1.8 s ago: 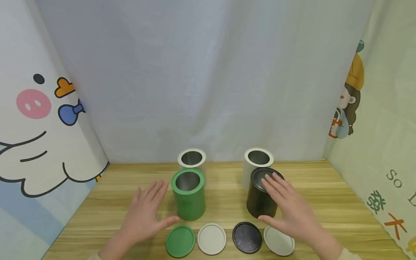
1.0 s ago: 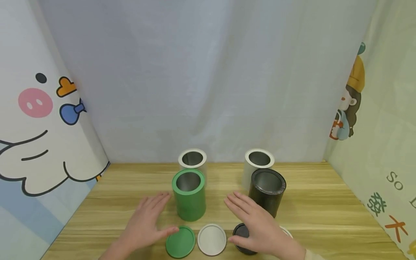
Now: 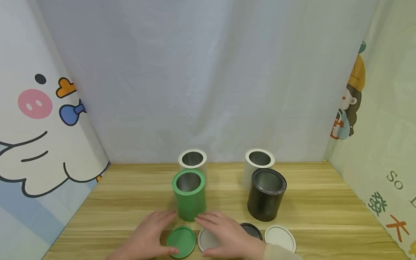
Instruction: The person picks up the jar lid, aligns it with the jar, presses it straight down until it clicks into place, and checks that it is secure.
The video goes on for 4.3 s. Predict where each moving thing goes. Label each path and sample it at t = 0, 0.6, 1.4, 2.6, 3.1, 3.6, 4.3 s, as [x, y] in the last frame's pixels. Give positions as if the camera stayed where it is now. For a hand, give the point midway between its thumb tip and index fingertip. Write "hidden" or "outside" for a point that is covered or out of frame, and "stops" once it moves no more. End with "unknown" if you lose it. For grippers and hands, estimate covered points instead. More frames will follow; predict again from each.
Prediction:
green jar lid: [181, 242] [181, 242] [181, 242] [183, 234] [185, 228] [188, 218] [191, 207]
left hand: [178, 225] [178, 231] [177, 233] [178, 227] [179, 223] [180, 214] [182, 204]
right hand: [197, 229] [189, 231] [186, 234] [189, 226] [193, 220] [196, 212] [199, 202]

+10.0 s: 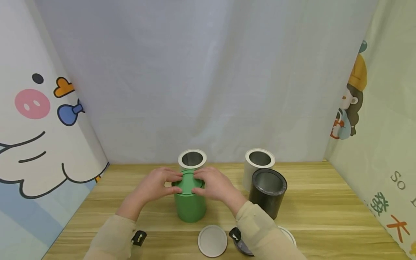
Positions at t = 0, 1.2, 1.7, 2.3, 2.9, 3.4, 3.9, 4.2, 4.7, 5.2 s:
left hand: [182, 182] [182, 180] [181, 180] [184, 191] [198, 203] [205, 215] [208, 225] [208, 228] [208, 232] [207, 234]
right hand: [191, 181] [192, 179] [198, 181] [206, 190] [213, 202] [216, 211] [218, 223] [217, 228] [216, 232] [214, 233]

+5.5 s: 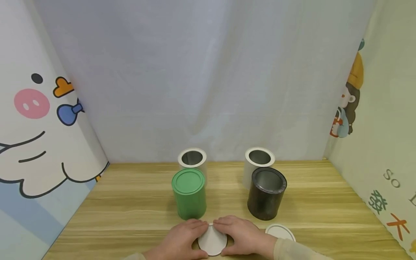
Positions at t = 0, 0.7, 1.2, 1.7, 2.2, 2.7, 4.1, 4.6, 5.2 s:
white jar lid: [213, 239] [213, 239] [216, 230] [219, 219] [219, 210] [215, 199] [196, 165] [192, 157] [191, 154]
left hand: [207, 232] [208, 233] [209, 225] [210, 216] [209, 207] [205, 197] [188, 165] [184, 157] [184, 155]
right hand: [213, 232] [214, 231] [217, 222] [221, 214] [222, 204] [220, 195] [204, 163] [200, 155] [199, 153]

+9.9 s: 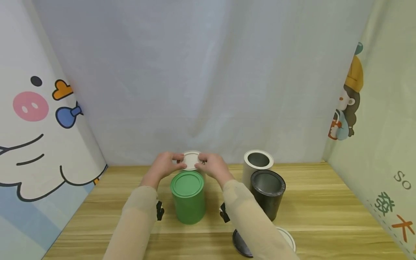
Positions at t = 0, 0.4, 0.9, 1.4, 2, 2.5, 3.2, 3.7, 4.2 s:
left hand: [185, 161] [184, 160] [184, 160] [183, 160] [181, 163] [185, 174] [198, 187] [217, 204] [230, 220]
right hand: [195, 159] [195, 158] [195, 159] [198, 162] [204, 174] [211, 190] [229, 205] [238, 218] [244, 229]

